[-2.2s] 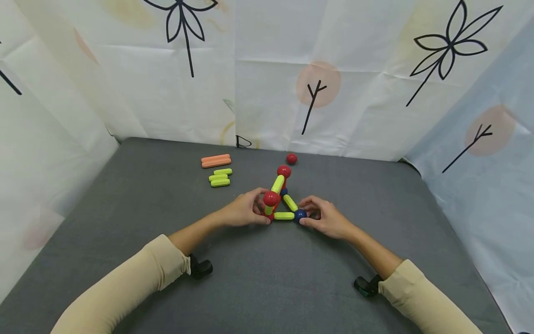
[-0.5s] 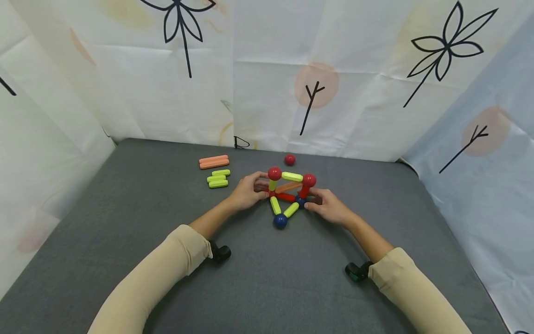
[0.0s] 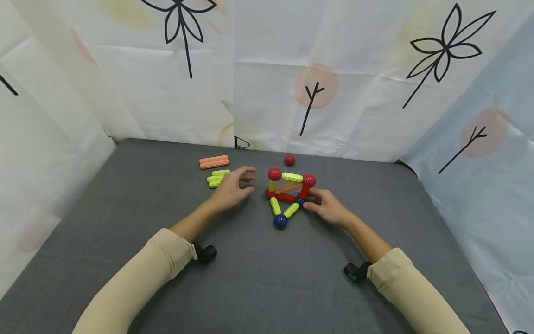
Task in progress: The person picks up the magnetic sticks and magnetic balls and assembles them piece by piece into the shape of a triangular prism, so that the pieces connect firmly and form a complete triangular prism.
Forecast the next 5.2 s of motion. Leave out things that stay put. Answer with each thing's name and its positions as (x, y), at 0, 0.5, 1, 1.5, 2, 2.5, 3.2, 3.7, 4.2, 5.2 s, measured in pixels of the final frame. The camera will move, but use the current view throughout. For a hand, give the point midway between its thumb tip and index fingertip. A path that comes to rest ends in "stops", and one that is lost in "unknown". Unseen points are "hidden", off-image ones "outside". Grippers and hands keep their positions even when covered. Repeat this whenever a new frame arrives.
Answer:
short yellow-green magnetic stick: (216, 184) (218, 184) (231, 190) (276, 204) (280, 212) stops
red magnetic ball: (290, 161) (290, 161) (290, 161) (290, 161) (290, 161) (290, 161) (290, 161) (290, 161) (293, 163) (297, 173)
left hand: (253, 181) (218, 181) (230, 187) (276, 207) (271, 208) (270, 191) stops
right hand: (301, 199) (301, 199) (300, 199) (300, 199) (300, 200) (298, 199) (304, 174) (292, 159) (289, 163) (296, 175)

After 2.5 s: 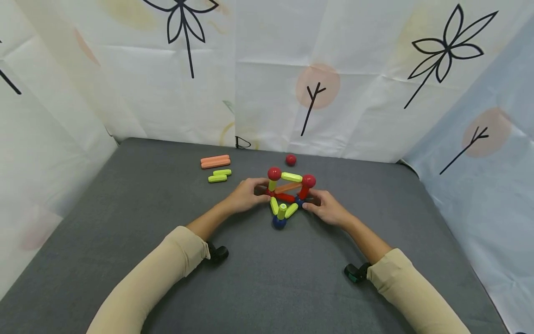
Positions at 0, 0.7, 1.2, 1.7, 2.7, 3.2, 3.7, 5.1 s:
red magnetic ball: (291, 161) (291, 161) (291, 161) (294, 163) (298, 173) (282, 201) stops
right hand: (299, 199) (305, 174) (293, 159) (290, 163) (297, 175) (281, 201) (294, 187) (299, 199)

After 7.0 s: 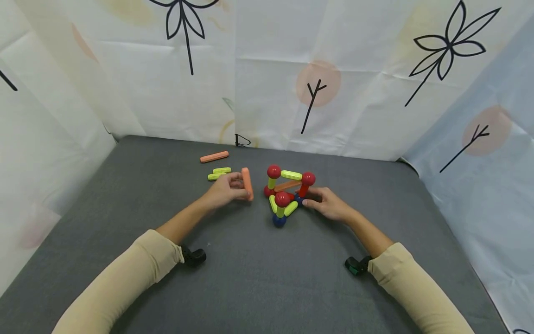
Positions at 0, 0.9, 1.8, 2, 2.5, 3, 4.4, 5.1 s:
short yellow-green magnetic stick: (280, 212) (280, 212) (280, 212) (280, 212) (280, 212) (280, 212) (275, 209) (271, 192)
red magnetic ball: (282, 199) (282, 199) (282, 199) (282, 199) (282, 199) (282, 199) (278, 198) (273, 181)
long orange magnetic stick: (248, 184) (275, 195) (277, 196) (277, 196) (277, 196) (277, 196) hidden (284, 184)
short yellow-green magnetic stick: (216, 176) (216, 176) (216, 176) (216, 176) (224, 183) (266, 186) (278, 182) (286, 171)
left hand: (248, 186) (274, 200) (230, 170) (216, 170) (224, 180) (261, 178) (273, 200) (268, 191)
right hand: (299, 198) (300, 197) (299, 198) (299, 198) (299, 198) (299, 198) (300, 202) (302, 210)

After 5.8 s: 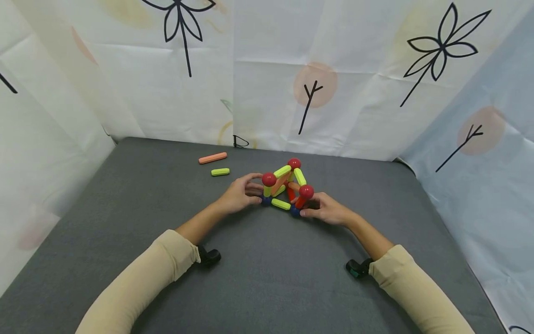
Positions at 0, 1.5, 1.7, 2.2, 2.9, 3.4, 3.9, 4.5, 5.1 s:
long orange magnetic stick: (213, 158) (212, 157) (219, 160) (254, 199) (282, 197) stops
left hand: (260, 187) (203, 158) (213, 165) (257, 203) (285, 200) (285, 197) (280, 198) (267, 191) (217, 167)

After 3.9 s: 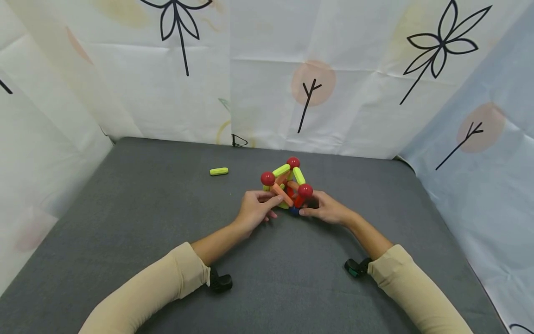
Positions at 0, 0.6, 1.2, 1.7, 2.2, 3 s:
short yellow-green magnetic stick: (219, 172) (219, 172) (219, 170) (233, 165) (283, 179) (285, 184)
left hand: (279, 197) (266, 190) (216, 167) (226, 162) (277, 174) (281, 180)

